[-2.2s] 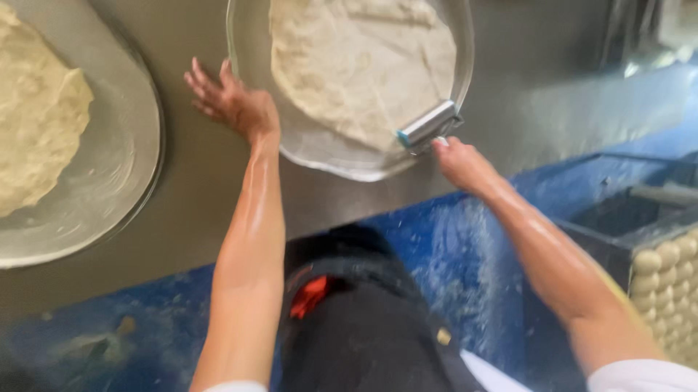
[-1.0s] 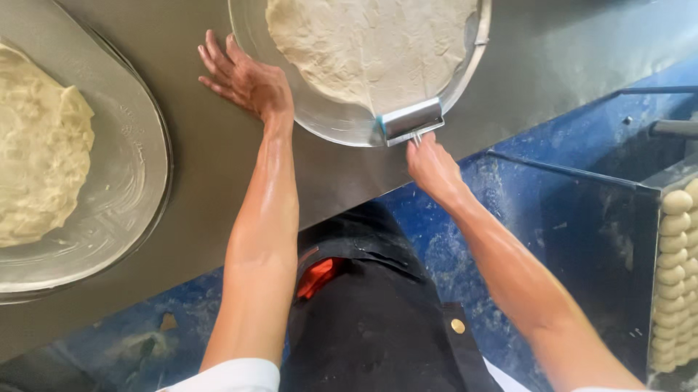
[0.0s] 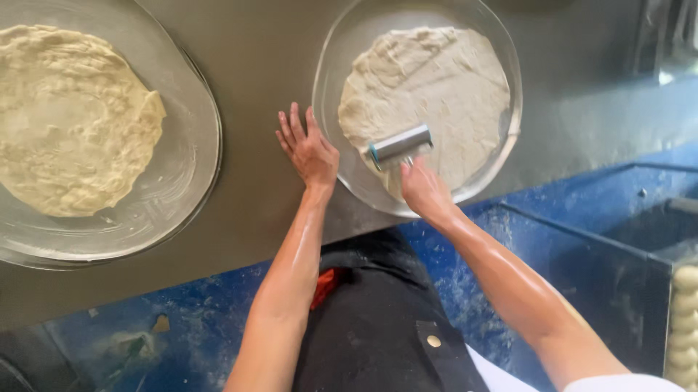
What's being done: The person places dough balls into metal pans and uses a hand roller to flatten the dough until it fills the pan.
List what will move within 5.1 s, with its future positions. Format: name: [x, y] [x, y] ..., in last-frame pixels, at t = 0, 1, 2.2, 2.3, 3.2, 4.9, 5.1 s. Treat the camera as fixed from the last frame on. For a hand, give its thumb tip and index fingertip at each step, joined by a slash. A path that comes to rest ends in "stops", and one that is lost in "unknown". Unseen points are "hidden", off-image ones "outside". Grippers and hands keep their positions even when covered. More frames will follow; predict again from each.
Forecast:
round metal pan with dough: [417, 103] [409, 102] [376, 94] [374, 93] [390, 121] [428, 82] [439, 80]
steel hand roller with blue ends: [400, 145] [441, 81] [418, 123] [453, 157] [369, 55] [426, 104] [423, 146]
left hand: [318, 135]/[309, 109] [318, 149]/[305, 123] unknown
right hand: [404, 162]/[415, 165] [438, 77]/[442, 100] [432, 139]/[439, 144] [464, 164]/[479, 169] [372, 70]/[389, 88] [424, 126]/[423, 161] [412, 173]/[422, 154]

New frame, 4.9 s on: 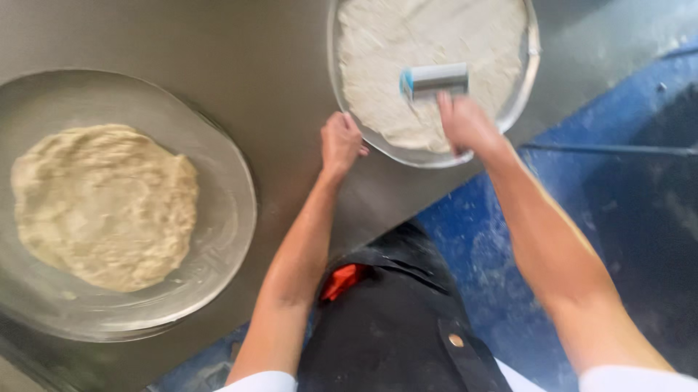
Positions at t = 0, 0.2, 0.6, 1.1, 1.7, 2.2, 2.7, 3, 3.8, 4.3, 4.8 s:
round metal pan with dough: [433, 60] [444, 55] [431, 73] [437, 83] [435, 73] [361, 101] [361, 101] [366, 106] [432, 101] [428, 107] [419, 142]
steel hand roller with blue ends: [435, 81] [443, 122] [461, 65] [460, 139] [447, 60] [376, 43] [392, 65] [478, 116] [407, 133] [403, 179] [534, 196]
left hand: [349, 110]/[353, 130] [358, 112]/[362, 131] [346, 130]/[346, 145] [345, 127]/[345, 142] [347, 132]/[342, 138] [260, 99]/[249, 80] [262, 109]/[244, 106] [277, 157]/[270, 157] [352, 176]/[328, 152] [352, 181]/[321, 153] [373, 230]/[355, 220]
right hand: [439, 103]/[446, 137] [439, 152]/[444, 130] [467, 93]/[471, 122] [467, 138]/[475, 153] [450, 58]/[454, 76] [396, 43]/[412, 48] [421, 71]/[438, 78] [494, 123]/[512, 123] [414, 141]/[428, 151] [415, 189]/[429, 212] [511, 205]/[506, 207]

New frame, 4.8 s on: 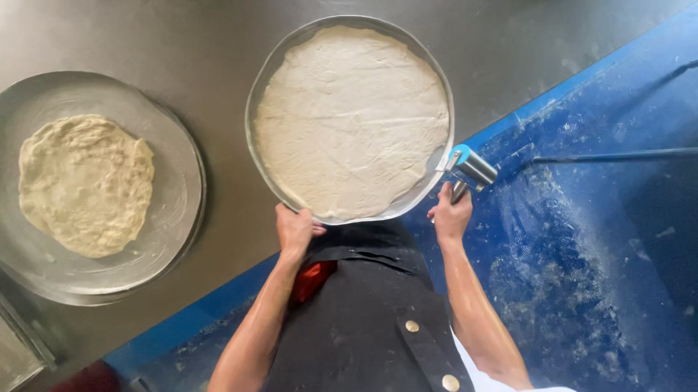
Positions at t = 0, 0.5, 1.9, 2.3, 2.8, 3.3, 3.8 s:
round metal pan with dough: [349, 120] [347, 82] [341, 78] [371, 70] outside outside outside
steel hand roller with blue ends: [471, 169] [329, 65] [436, 136] [513, 149] [524, 144] [523, 145] [521, 127]
left hand: [306, 204]/[294, 197] [278, 151]/[256, 131] [285, 159]/[262, 138] [336, 174]/[349, 156] [405, 12]/outside [416, 69]/[415, 48] [418, 27]/[416, 22]
right hand: [447, 179]/[447, 184] [334, 76]/[346, 86] [448, 142]/[458, 159] [518, 165]/[500, 187] [526, 157]/[511, 179] [523, 147]/[510, 171] [522, 135]/[509, 158]

